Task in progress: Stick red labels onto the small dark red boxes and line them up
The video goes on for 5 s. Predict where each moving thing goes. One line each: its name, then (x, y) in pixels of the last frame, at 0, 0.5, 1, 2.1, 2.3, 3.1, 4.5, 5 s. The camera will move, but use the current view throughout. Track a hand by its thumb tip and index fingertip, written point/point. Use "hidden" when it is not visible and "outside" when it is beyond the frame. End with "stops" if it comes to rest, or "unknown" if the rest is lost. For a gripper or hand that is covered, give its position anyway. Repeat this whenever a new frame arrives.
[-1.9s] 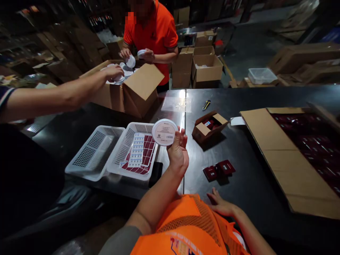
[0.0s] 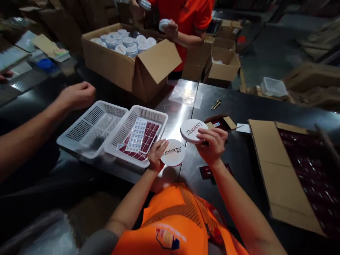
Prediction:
round white beauty tin: (173, 152) (180, 159) (183, 156) (178, 151) (178, 153) (180, 155) hidden (177, 166)
round white beauty tin: (193, 130) (219, 157) (227, 165) (228, 165) (226, 166) (228, 171) (215, 170) (213, 171)
left hand: (167, 148)/(165, 143) (173, 154)/(169, 151) (175, 162)/(172, 165) (184, 158)/(174, 152) (188, 161)/(176, 154) (185, 161)/(176, 156) unknown
right hand: (197, 136)/(197, 135) (211, 163)/(212, 166) (215, 168)/(214, 173) (207, 163)/(209, 161) (201, 166)/(210, 162) (213, 171)/(213, 157) (215, 166)/(213, 162) (212, 166)/(210, 162)

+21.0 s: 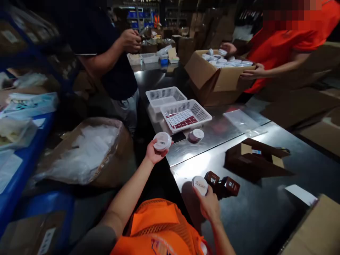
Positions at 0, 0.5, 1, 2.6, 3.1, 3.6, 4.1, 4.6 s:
round white beauty tin: (162, 142) (171, 127) (158, 123) (182, 138) (176, 123) (171, 111) (165, 116) (167, 119)
round white beauty tin: (200, 186) (191, 172) (192, 162) (187, 151) (196, 155) (207, 159) (199, 126) (199, 121)
left hand: (157, 139)/(165, 136) (165, 122)/(171, 124) (155, 118)/(161, 119) (184, 141)/(183, 135) unknown
right hand: (196, 186)/(205, 185) (186, 172)/(201, 170) (188, 161)/(191, 159) (194, 142)/(182, 146) unknown

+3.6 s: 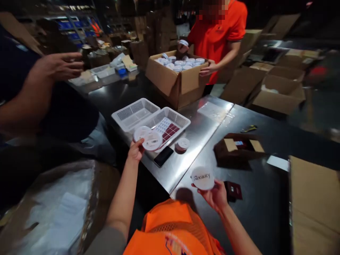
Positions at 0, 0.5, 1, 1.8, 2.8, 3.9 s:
round white beauty tin: (147, 138) (143, 147) (147, 150) (152, 152) (162, 152) (163, 146)
round white beauty tin: (202, 178) (183, 152) (182, 152) (179, 155) hidden (194, 159)
left hand: (144, 139)/(138, 131) (140, 147)/(138, 139) (143, 150)/(142, 143) (149, 151)/(147, 145) (161, 153)/(163, 149) (153, 142)/(163, 141)
right hand: (208, 178)/(196, 176) (180, 164)/(185, 148) (170, 157)/(194, 154) (169, 162)/(194, 162) unknown

